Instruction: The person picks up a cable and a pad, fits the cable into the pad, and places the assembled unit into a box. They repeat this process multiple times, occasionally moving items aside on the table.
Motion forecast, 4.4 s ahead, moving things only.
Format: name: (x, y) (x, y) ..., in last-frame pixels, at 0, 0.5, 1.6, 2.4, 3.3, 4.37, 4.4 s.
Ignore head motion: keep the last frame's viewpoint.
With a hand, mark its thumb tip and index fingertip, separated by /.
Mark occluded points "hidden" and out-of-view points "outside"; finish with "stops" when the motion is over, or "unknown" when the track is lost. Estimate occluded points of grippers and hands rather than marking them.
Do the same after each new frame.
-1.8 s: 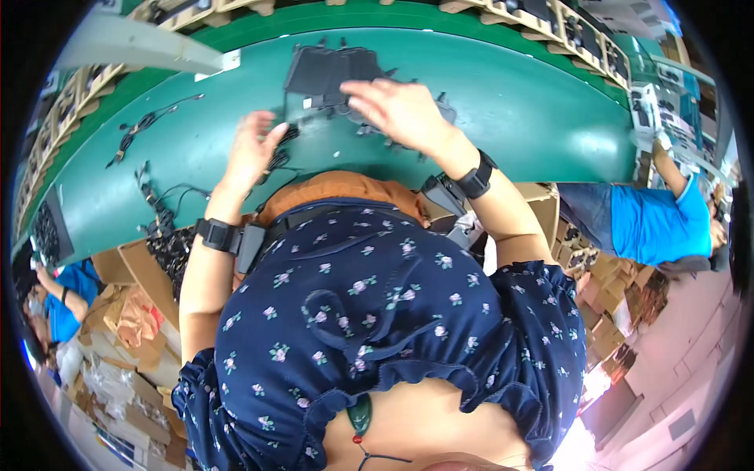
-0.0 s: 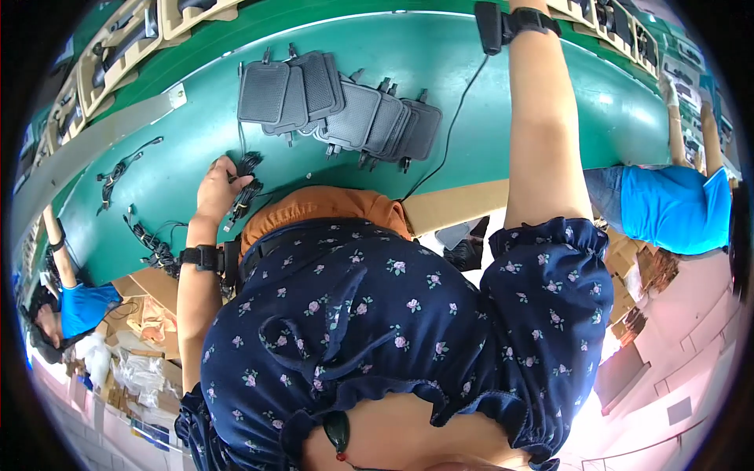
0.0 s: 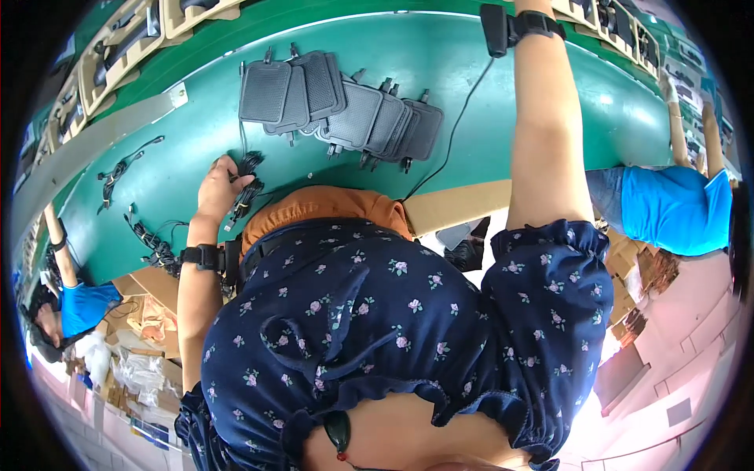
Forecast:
black bundled cable: (247, 165) (252, 157) (252, 148) (252, 151) (123, 176) outside outside
black bundled cable: (242, 203) (242, 203) (242, 203) (242, 203) hidden (247, 175) (248, 175)
black rectangular pad: (264, 92) (264, 92) outside outside outside stops
left hand: (249, 175)/(232, 167) (253, 173)/(235, 167) (255, 158)/(237, 153) (254, 165)/(242, 158) (249, 151)/(181, 112) (249, 194)/(234, 171) (248, 194)/(234, 172)
right hand: outside outside outside outside (209, 101)/(207, 112) outside outside

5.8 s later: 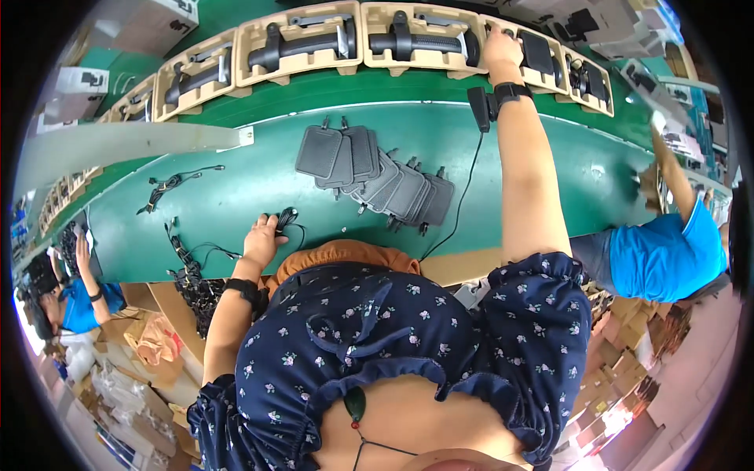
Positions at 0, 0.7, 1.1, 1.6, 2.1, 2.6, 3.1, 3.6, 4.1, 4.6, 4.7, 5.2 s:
black bundled cable: (495, 35) (518, 49) (518, 49) (518, 49) (518, 49) (518, 49) hidden hidden hidden hidden hidden hidden
black bundled cable: (285, 219) (283, 211) (280, 212) (277, 212) (282, 206) (264, 182) (257, 177) (290, 180) (332, 198) (288, 188) (271, 206) (315, 150)
black bundled cable: (179, 247) (179, 247) (179, 247) (179, 247) (179, 247) (179, 247) (179, 247) (179, 247) (179, 247) (179, 247) (179, 247) (198, 230)
black rectangular pad: (318, 151) (313, 152) (347, 126) (478, 33) (456, 26) (455, 33) stops
left hand: (283, 241)/(274, 223) (283, 231)/(274, 216) (281, 231)/(271, 216) (275, 230)/(266, 220) (283, 209)/(282, 199) (273, 188)/(247, 170) (281, 218)/(291, 222) (217, 210)/(205, 204) (198, 223)/(178, 221) (298, 204)/(302, 205) (280, 203)/(285, 203) (193, 208)/(186, 203)
right hand: (491, 36)/(493, 29) (321, 174)/(303, 144) (352, 118)/(350, 111) (486, 16)/(483, 9) (449, 40)/(457, 18) (278, 158)/(274, 160) (270, 160)/(264, 157) (307, 172)/(302, 163) (349, 186)/(349, 193) (296, 189)/(290, 175) (287, 210)/(283, 195) (333, 152)/(331, 141)

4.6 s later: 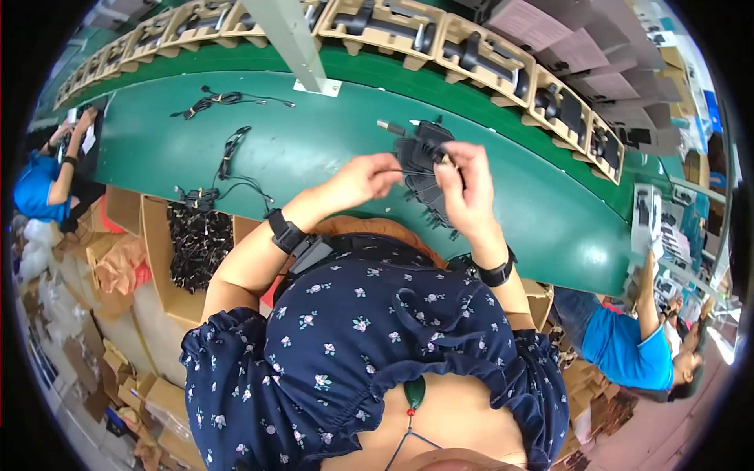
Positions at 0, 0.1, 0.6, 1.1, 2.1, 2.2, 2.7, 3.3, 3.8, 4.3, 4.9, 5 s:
black bundled cable: (438, 159) (400, 167) (443, 142) (571, 112) (558, 104) (560, 106) (570, 119) stops
black bundled cable: (231, 150) (231, 150) (252, 151) (267, 153) (295, 164) (299, 161) (306, 154) (326, 146) (373, 135) (374, 130) (336, 188) (336, 192)
black rectangular pad: (432, 139) (432, 139) (432, 139) (432, 139) (432, 139) (432, 139) (424, 148) (533, 95) (545, 83) (581, 104) stops
left hand: (398, 179)/(397, 182) (375, 170)/(376, 173) (248, 135)/(243, 126) (267, 170)/(256, 165) (285, 186)/(275, 173) (289, 184)/(279, 171) (296, 176)/(286, 164) (305, 161)/(298, 155) (337, 153)/(335, 140) (365, 158)/(358, 129) (371, 165)/(377, 177) (364, 172)/(371, 182)
right hand: (438, 164)/(440, 149) (404, 178)/(412, 163) (444, 150)/(443, 140) (571, 105)/(576, 109) (552, 95)/(556, 98) (557, 100)/(561, 99) (417, 154)/(438, 156) (534, 100)/(540, 102) (547, 83)/(559, 83) (369, 159)/(368, 142) (360, 184)/(348, 142) (364, 195)/(347, 161)

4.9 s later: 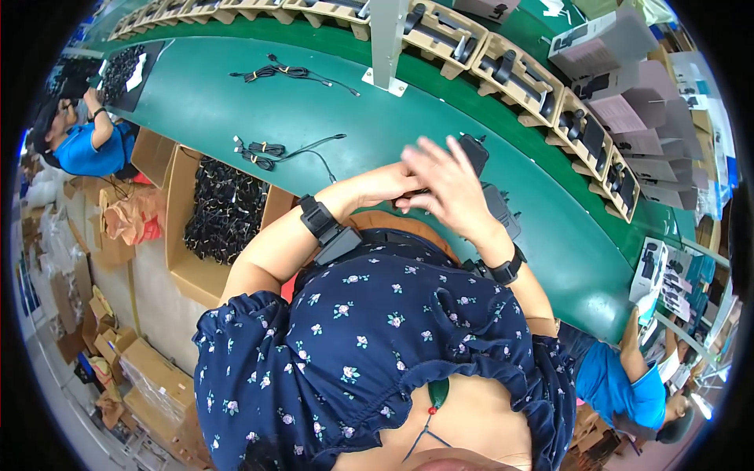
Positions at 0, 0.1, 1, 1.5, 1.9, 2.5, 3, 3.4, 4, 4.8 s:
black bundled cable: (410, 194) (406, 198) (610, 141) (609, 133) (612, 139) (626, 156) (626, 156) (626, 156) (626, 156) hidden
black bundled cable: (269, 150) (269, 150) (321, 141) (338, 140) (337, 142) (346, 140) (367, 120) (410, 126) (454, 155) (438, 165)
black bundled cable: (259, 161) (259, 161) (311, 152) (330, 149) (331, 150) (342, 153) (376, 153) stops
black rectangular pad: (470, 155) (470, 155) (470, 155) (470, 155) (470, 155) (466, 159) (562, 122) (595, 114) (598, 130) (598, 130)
left hand: (433, 175)/(435, 188) (424, 180)/(427, 191) (296, 158)/(290, 144) (312, 159)/(305, 141) (311, 160)/(305, 141) (326, 154)/(316, 141) (344, 131)/(334, 121) (379, 136)/(372, 124) (427, 171)/(431, 147) (408, 172)/(411, 164)
right hand: (419, 191)/(420, 148) (419, 202)/(411, 165) (613, 137)/(614, 133) (600, 124)/(607, 128) (603, 136)/(611, 138) (455, 195)/(456, 149) (575, 121)/(577, 116) (611, 108)/(614, 104) (428, 176)/(422, 143) (433, 176)/(435, 160)

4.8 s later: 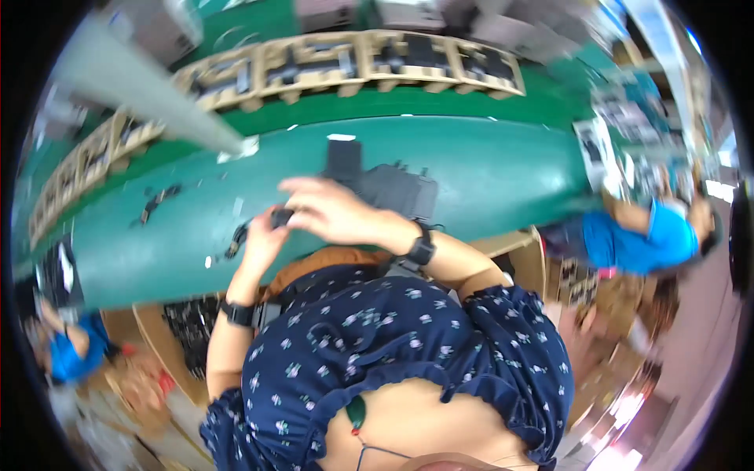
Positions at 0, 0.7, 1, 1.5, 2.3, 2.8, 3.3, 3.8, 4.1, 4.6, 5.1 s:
black bundled cable: (280, 218) (361, 175) (433, 95) (428, 45) (426, 42) (421, 43) (427, 49) stops
black bundled cable: (238, 239) (229, 243) (242, 248) (246, 257) (244, 261) (243, 254) (241, 250) (235, 248) (239, 237) (233, 218) (262, 189)
black rectangular pad: (344, 160) (344, 160) (344, 160) (344, 160) (344, 160) (344, 160) (339, 156) (369, 38) (359, 39) (296, 64) (296, 64)
left hand: (289, 222)/(289, 213) (222, 245)/(212, 227) (238, 268)/(228, 259) (246, 275)/(235, 266) (245, 277)/(233, 265) (243, 270)/(233, 258) (244, 265)/(233, 255) (240, 262)/(232, 260) (241, 252)/(234, 246) (248, 235)/(217, 213) (273, 238)/(276, 246)
right hand: (295, 220)/(290, 206) (321, 190)/(323, 180) (393, 114)/(400, 103) (420, 54)/(422, 49) (419, 47)/(430, 44) (400, 55)/(415, 48) (343, 159)/(364, 129) (390, 37)/(401, 31) (390, 35)/(401, 26) (256, 218)/(262, 218) (279, 194)/(277, 184)

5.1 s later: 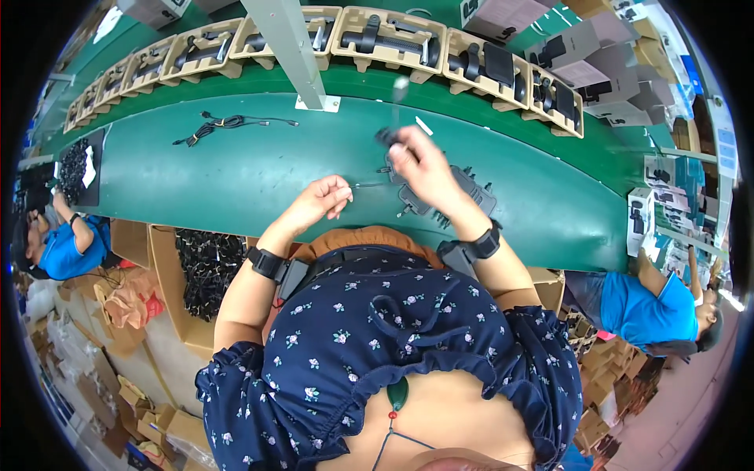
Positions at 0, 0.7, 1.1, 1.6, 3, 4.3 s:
black bundled cable: (388, 139) (489, 67) (513, 60) (510, 62) (515, 69) hidden
black bundled cable: (220, 124) (216, 129) (215, 129) (213, 135) (271, 176) (312, 186)
black rectangular pad: (422, 177) (422, 177) (422, 177) (422, 177) (422, 177) (452, 129)
left hand: (352, 190)/(350, 200) (255, 132)/(249, 119) (227, 139)/(220, 119) (227, 143)/(221, 124) (276, 173)/(262, 175) (320, 180)/(313, 179)
right hand: (391, 151)/(390, 141) (489, 73)/(489, 73) (515, 61)/(512, 53) (511, 65)/(513, 65) (488, 96)/(486, 80) (460, 154)/(456, 123)

